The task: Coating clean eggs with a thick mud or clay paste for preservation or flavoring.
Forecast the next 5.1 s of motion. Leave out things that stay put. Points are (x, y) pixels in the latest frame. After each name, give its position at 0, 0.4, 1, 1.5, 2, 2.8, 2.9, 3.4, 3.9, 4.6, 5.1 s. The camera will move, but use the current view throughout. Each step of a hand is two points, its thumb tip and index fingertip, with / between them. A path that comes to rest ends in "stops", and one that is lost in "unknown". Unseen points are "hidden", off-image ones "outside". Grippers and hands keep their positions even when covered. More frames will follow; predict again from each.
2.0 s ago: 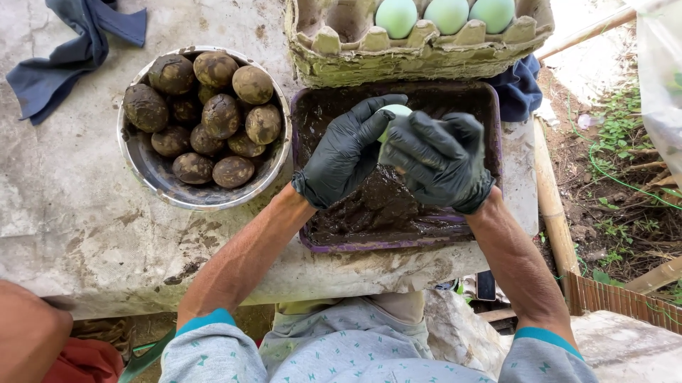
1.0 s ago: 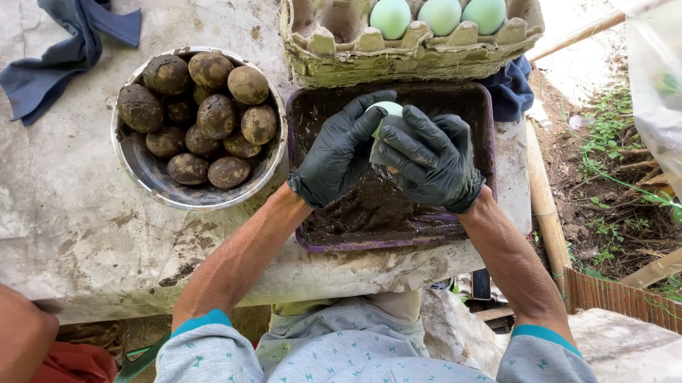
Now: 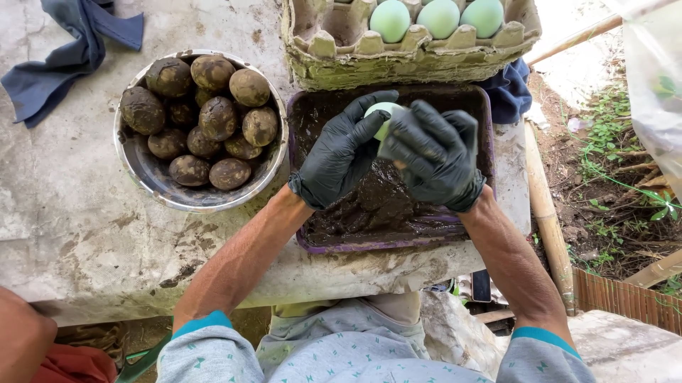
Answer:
small gray sandpaper piece: (392, 132) (385, 141) (406, 115) (390, 137) (408, 115) (402, 122) (390, 142) (407, 118) (390, 138) (395, 134) (387, 141)
right hand: (406, 159)/(389, 137) (395, 167)/(377, 147) (407, 156)/(393, 127) (405, 172)/(384, 141) (410, 156)/(397, 125) (406, 163)/(391, 136) (403, 174)/(384, 147) (410, 163)/(395, 135) (402, 171)/(386, 144) (404, 170)/(388, 143) (398, 182)/(379, 153)

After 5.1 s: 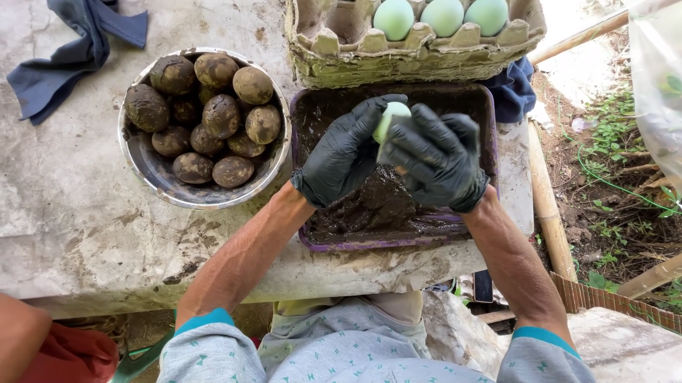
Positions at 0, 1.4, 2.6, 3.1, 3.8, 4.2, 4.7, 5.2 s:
small gray sandpaper piece: (390, 140) (387, 139) (410, 118) (391, 140) (392, 137) (412, 114) (393, 138) (402, 125)
right hand: (401, 182)/(382, 152) (414, 169)/(389, 146) (416, 167)/(395, 145) (412, 156)/(395, 138) (408, 156)/(393, 138) (410, 158)/(398, 136) (405, 169)/(390, 146) (408, 164)/(391, 138)

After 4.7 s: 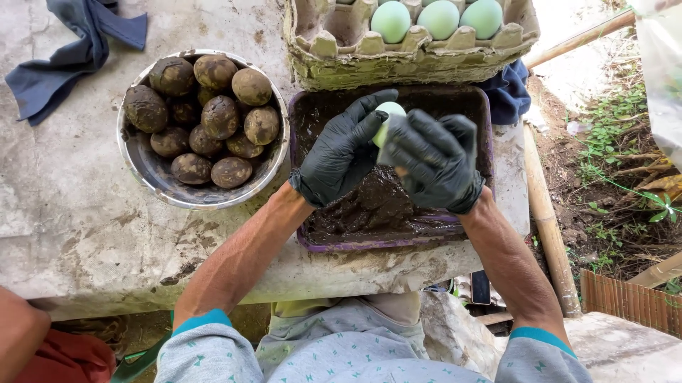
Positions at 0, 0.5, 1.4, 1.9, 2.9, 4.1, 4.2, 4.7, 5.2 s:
small gray sandpaper piece: (390, 139) (399, 126) (391, 138) (395, 135) (386, 142) (408, 115) (393, 130) (383, 141) (400, 122)
right hand: (402, 170)/(387, 147) (405, 164)/(388, 139) (401, 171)/(388, 144) (403, 173)/(387, 145) (409, 170)/(394, 139) (404, 156)/(393, 134) (404, 157)/(390, 136) (405, 164)/(388, 143) (406, 165)/(388, 141)

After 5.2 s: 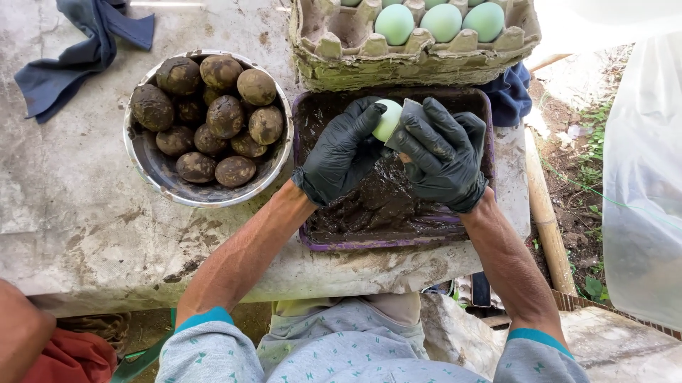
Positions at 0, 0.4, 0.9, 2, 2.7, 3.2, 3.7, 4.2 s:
small gray sandpaper piece: (404, 122) (410, 115) (388, 140) (390, 145) (390, 142) (413, 118) (408, 124) (397, 135)
left hand: (382, 107)/(391, 102) (380, 104)/(391, 94) (385, 108)/(400, 92) (395, 112)/(413, 101) (390, 110)/(405, 96) (388, 108)/(403, 92) (395, 115)/(409, 97) (400, 123)/(416, 104)
right hand: (409, 166)/(391, 141) (405, 163)/(393, 136) (399, 175)/(389, 139) (414, 162)/(402, 137) (449, 156)/(425, 140) (437, 154)/(415, 135) (407, 164)/(396, 142) (407, 160)/(398, 142)

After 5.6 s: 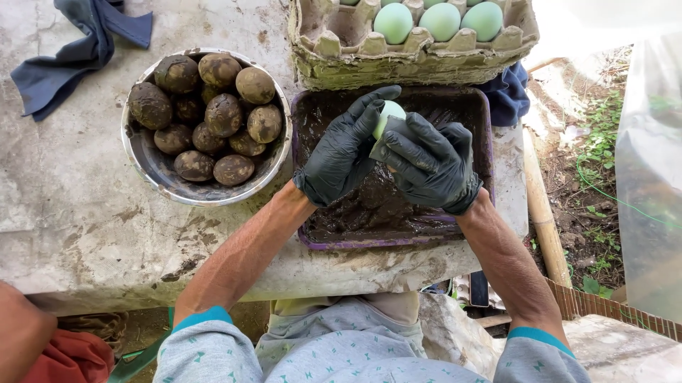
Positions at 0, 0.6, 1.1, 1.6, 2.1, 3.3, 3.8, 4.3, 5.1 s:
small gray sandpaper piece: (385, 138) (406, 119) (382, 139) (413, 111) (389, 134) (387, 137) (410, 113) (397, 125) (384, 138)
right hand: (411, 163)/(396, 134) (416, 162)/(400, 130) (449, 132)/(416, 116) (421, 158)/(400, 135) (405, 166)/(389, 140) (399, 163)/(384, 141) (402, 156)/(392, 133) (405, 156)/(394, 131) (402, 160)/(389, 138)

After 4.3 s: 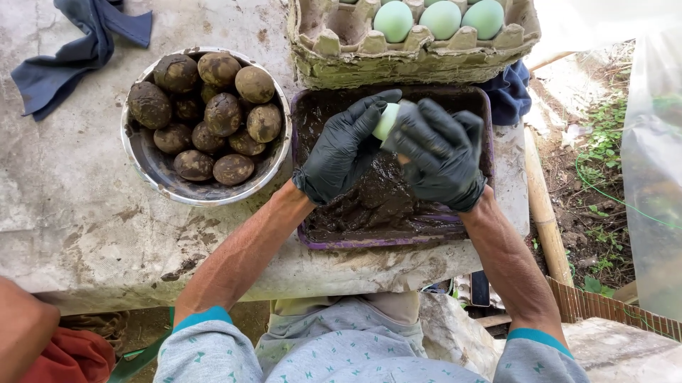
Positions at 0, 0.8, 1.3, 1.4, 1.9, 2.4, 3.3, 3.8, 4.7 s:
small gray sandpaper piece: (397, 124) (385, 138) (404, 119) (397, 124) (383, 135) (408, 113) (385, 137) (398, 122) (389, 132)
right hand: (405, 156)/(394, 131) (402, 160)/(389, 137) (402, 155)/(391, 130) (400, 159)/(390, 135) (395, 169)/(379, 141) (406, 156)/(393, 128) (406, 154)/(395, 127) (404, 158)/(387, 134) (404, 164)/(389, 137)

